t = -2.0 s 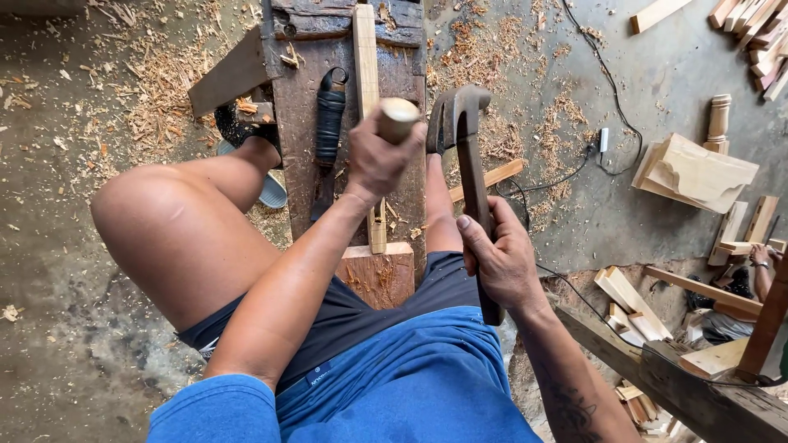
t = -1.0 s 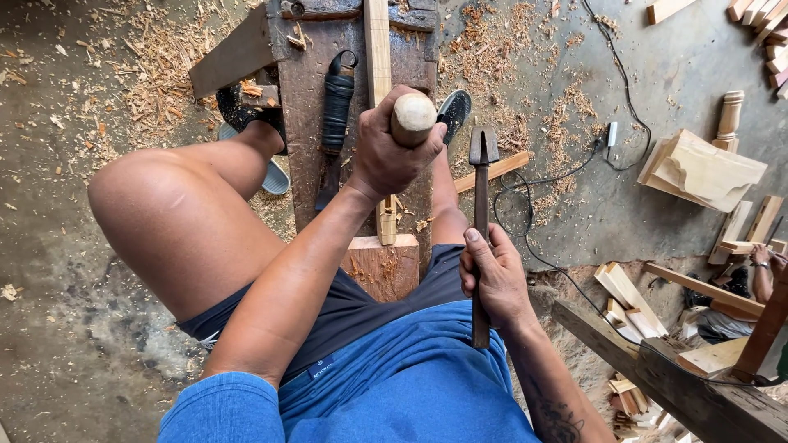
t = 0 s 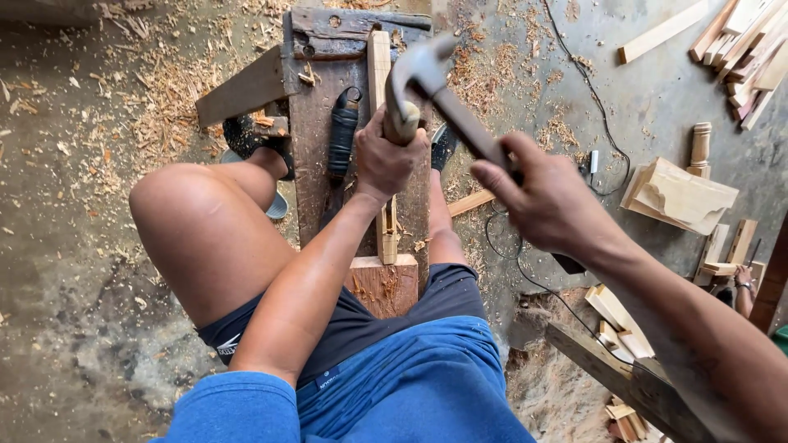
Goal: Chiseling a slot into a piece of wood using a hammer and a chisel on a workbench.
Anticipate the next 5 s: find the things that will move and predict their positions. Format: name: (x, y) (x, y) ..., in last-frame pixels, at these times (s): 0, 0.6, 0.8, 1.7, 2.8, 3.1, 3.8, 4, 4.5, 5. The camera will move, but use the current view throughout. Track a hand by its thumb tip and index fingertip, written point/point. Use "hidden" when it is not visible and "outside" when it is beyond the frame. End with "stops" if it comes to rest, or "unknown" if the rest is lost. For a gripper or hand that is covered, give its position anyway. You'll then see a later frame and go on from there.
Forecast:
claw hammer with dark handle: (468, 129) (480, 97) (489, 97) (424, 98) (464, 181) (473, 236) (508, 263) (492, 263) (486, 276) (487, 270)
chisel with pale wooden handle: (398, 133) (399, 127) (397, 126) (437, 282) (379, 191) (405, 195) (394, 153) (415, 138) (412, 259) (387, 178)
pale wood strip with slot: (382, 105) (382, 105) (382, 105) (397, 124) (420, 139) (420, 139) (420, 139) (420, 139) (450, 145) (458, 105)
left hand: (418, 128)/(412, 117) (420, 122)/(409, 115) (416, 125)/(405, 123) (460, 312)/(469, 300) (431, 184)/(406, 177) (449, 194)/(428, 182) (430, 155)/(413, 135) (437, 138)/(429, 119) (422, 285)/(431, 282) (432, 156)/(411, 145)
right hand: (477, 165)/(498, 162) (473, 121)/(484, 136) (473, 131)/(487, 145) (388, 132)/(429, 121) (441, 199)/(448, 194) (453, 250)/(458, 248) (487, 299)/(517, 247) (478, 295)/(475, 283) (472, 307)/(467, 298) (472, 298)/(467, 293)

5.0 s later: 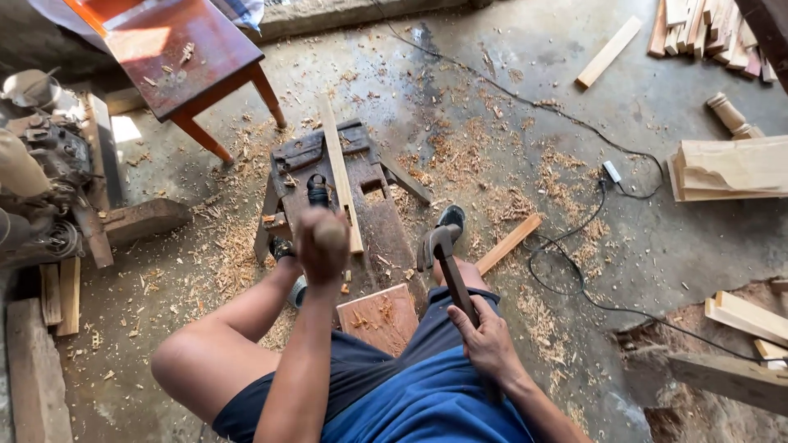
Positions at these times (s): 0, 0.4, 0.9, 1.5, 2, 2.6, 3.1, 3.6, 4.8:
claw hammer with dark handle: (456, 285) (463, 295) (451, 291) (464, 293) (452, 295) (450, 294) (449, 308) (415, 340) (436, 309)
chisel with pale wooden handle: (327, 236) (351, 244) (366, 271) (322, 274) (350, 317) (371, 321) (373, 320) (364, 304) (337, 208)
pale wood strip with slot: (340, 175) (343, 189) (350, 217) (315, 230) stops
left hand: (351, 212)/(332, 210) (363, 248)/(343, 236) (370, 276)/(356, 263) (352, 269)/(331, 252) (369, 322)/(368, 306) (379, 345)/(384, 323) (401, 343)/(391, 324) (388, 324)/(383, 316) (363, 202)/(353, 205)
right hand: (450, 312)/(455, 316) (457, 318)/(459, 320) (446, 313)/(450, 315) (454, 311)/(457, 316) (446, 316)/(450, 320) (444, 317)/(450, 315) (438, 327)/(446, 304) (422, 351)/(436, 332) (428, 326)/(448, 326)

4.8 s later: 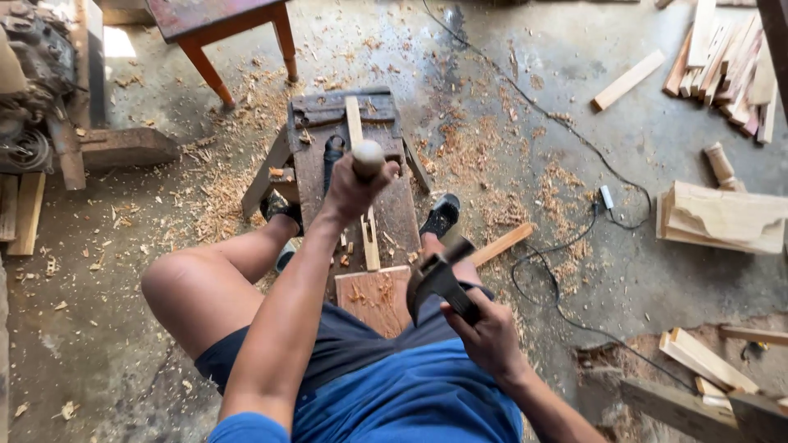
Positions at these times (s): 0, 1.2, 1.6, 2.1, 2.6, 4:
claw hammer with dark handle: (453, 293) (437, 243) (463, 254) (477, 270) (468, 266) (356, 214)
chisel with pale wooden handle: (367, 170) (376, 210) (361, 198) (348, 174) (337, 188) (337, 193)
left hand: (397, 169)/(383, 170) (396, 218)/(392, 202) (388, 184)/(376, 192) (354, 129)/(356, 144) (365, 174)/(353, 175) (355, 192)/(349, 178)
right hand: (443, 308)/(462, 312) (420, 261)/(427, 233) (444, 263)/(453, 248) (465, 273)/(459, 286) (454, 277)/(450, 283) (357, 238)/(387, 219)

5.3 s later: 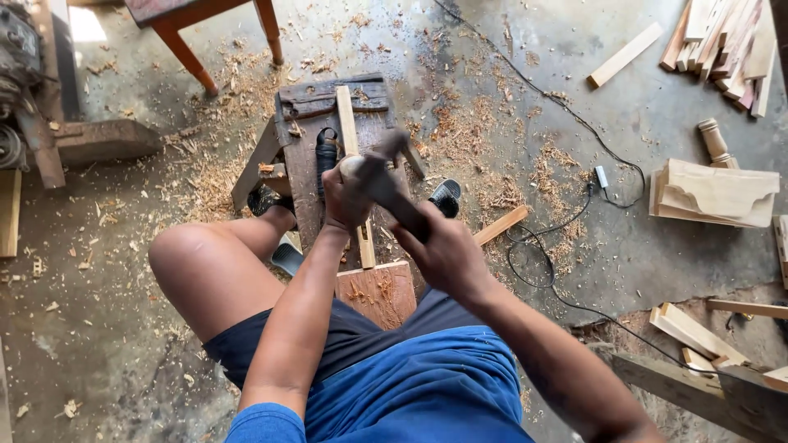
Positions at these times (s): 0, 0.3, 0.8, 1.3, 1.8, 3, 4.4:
claw hammer with dark handle: (401, 207) (418, 224) (442, 242) (451, 253) (461, 283) (436, 307) (426, 223)
chisel with pale wooden handle: (353, 175) (356, 235) (340, 157) (333, 189) (388, 285) (382, 221) (374, 224)
left hand: (380, 171)/(371, 169) (374, 206)/(367, 202) (353, 132)/(352, 141) (363, 180)/(353, 175) (414, 289)/(404, 285) (404, 211)/(392, 216) (403, 218)/(389, 207)
right hand: (390, 222)/(411, 218) (406, 245)/(421, 248) (433, 249)/(431, 251) (441, 260)/(436, 271) (455, 299)/(460, 294) (437, 325)/(455, 318) (420, 244)/(426, 237)

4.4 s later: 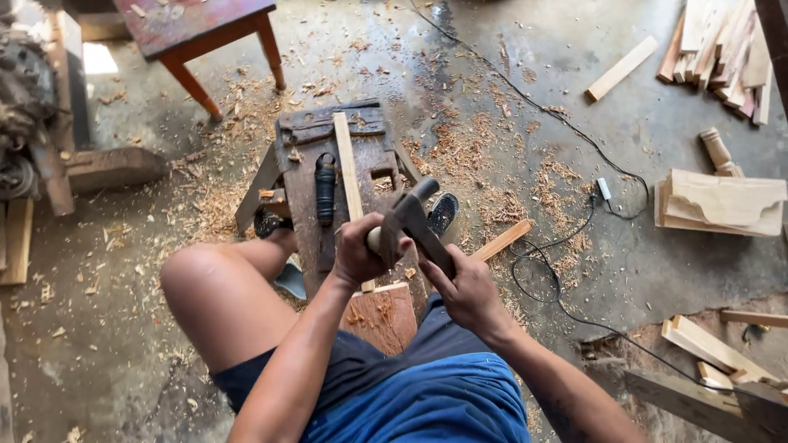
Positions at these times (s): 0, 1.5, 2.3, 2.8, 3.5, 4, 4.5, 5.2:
claw hammer with dark handle: (428, 244) (456, 273) (392, 248) (454, 254) (465, 260) (457, 266) (444, 237) (403, 111)
chisel with pale wooden handle: (376, 241) (352, 224) (352, 234) (356, 218) (347, 170) (353, 181) stops
left hand: (405, 236)/(391, 224) (377, 217)/(363, 209) (382, 231)/(361, 205) (377, 208)/(368, 203) (364, 147)/(360, 154) (369, 171)/(360, 161) (378, 179)/(356, 172) (368, 172)/(349, 167)
right hand: (422, 265)/(428, 256) (451, 280)/(449, 303) (390, 269)/(417, 263) (440, 264)/(443, 276) (457, 257)/(456, 280) (449, 266)/(448, 287) (438, 244)/(441, 265) (383, 129)/(405, 147)

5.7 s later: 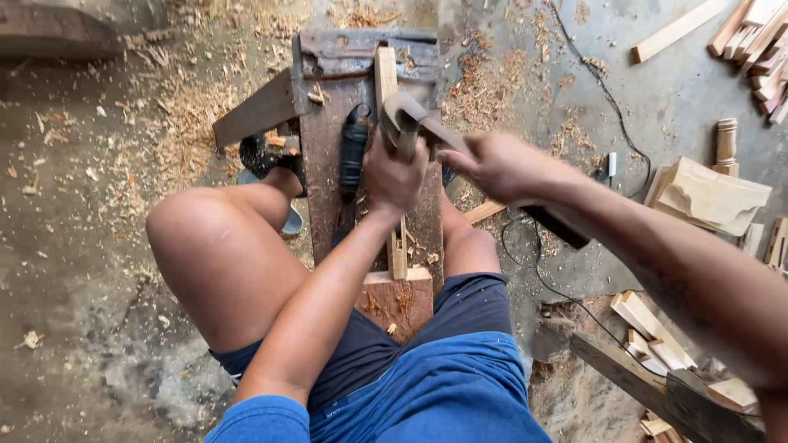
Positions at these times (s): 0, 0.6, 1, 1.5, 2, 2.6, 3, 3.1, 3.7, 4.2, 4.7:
claw hammer with dark handle: (462, 148) (443, 119) (415, 108) (398, 105) (394, 104) (393, 105) (393, 104) (393, 104) (514, 197) (471, 226) (443, 207)
chisel with pale wooden handle: (400, 145) (398, 160) (421, 239) (361, 214) (391, 217) (400, 219) (403, 222) (403, 222) (420, 262) (430, 252) (403, 267)
pale wood strip with slot: (388, 89) (388, 89) (394, 159) (392, 171) (389, 168) (384, 168) (383, 170) (383, 170) (378, 156) (378, 156) (372, 180)
left hand: (417, 140)/(408, 133) (415, 153)/(400, 150) (445, 238)/(434, 222) (392, 205)/(380, 198) (443, 225)/(422, 209) (443, 219)/(423, 207) (444, 223)/(423, 211) (443, 223)/(423, 210) (450, 267)/(440, 248) (453, 282)/(444, 238) (410, 153)/(365, 111)
right hand: (458, 99)/(471, 137) (417, 128)/(435, 138) (387, 145)/(427, 127) (378, 141)/(419, 119) (380, 145)/(418, 121) (380, 142)/(416, 118) (379, 142)/(416, 118) (378, 144)/(416, 120) (504, 238)/(498, 211) (461, 229)/(468, 235) (450, 206)/(441, 180)

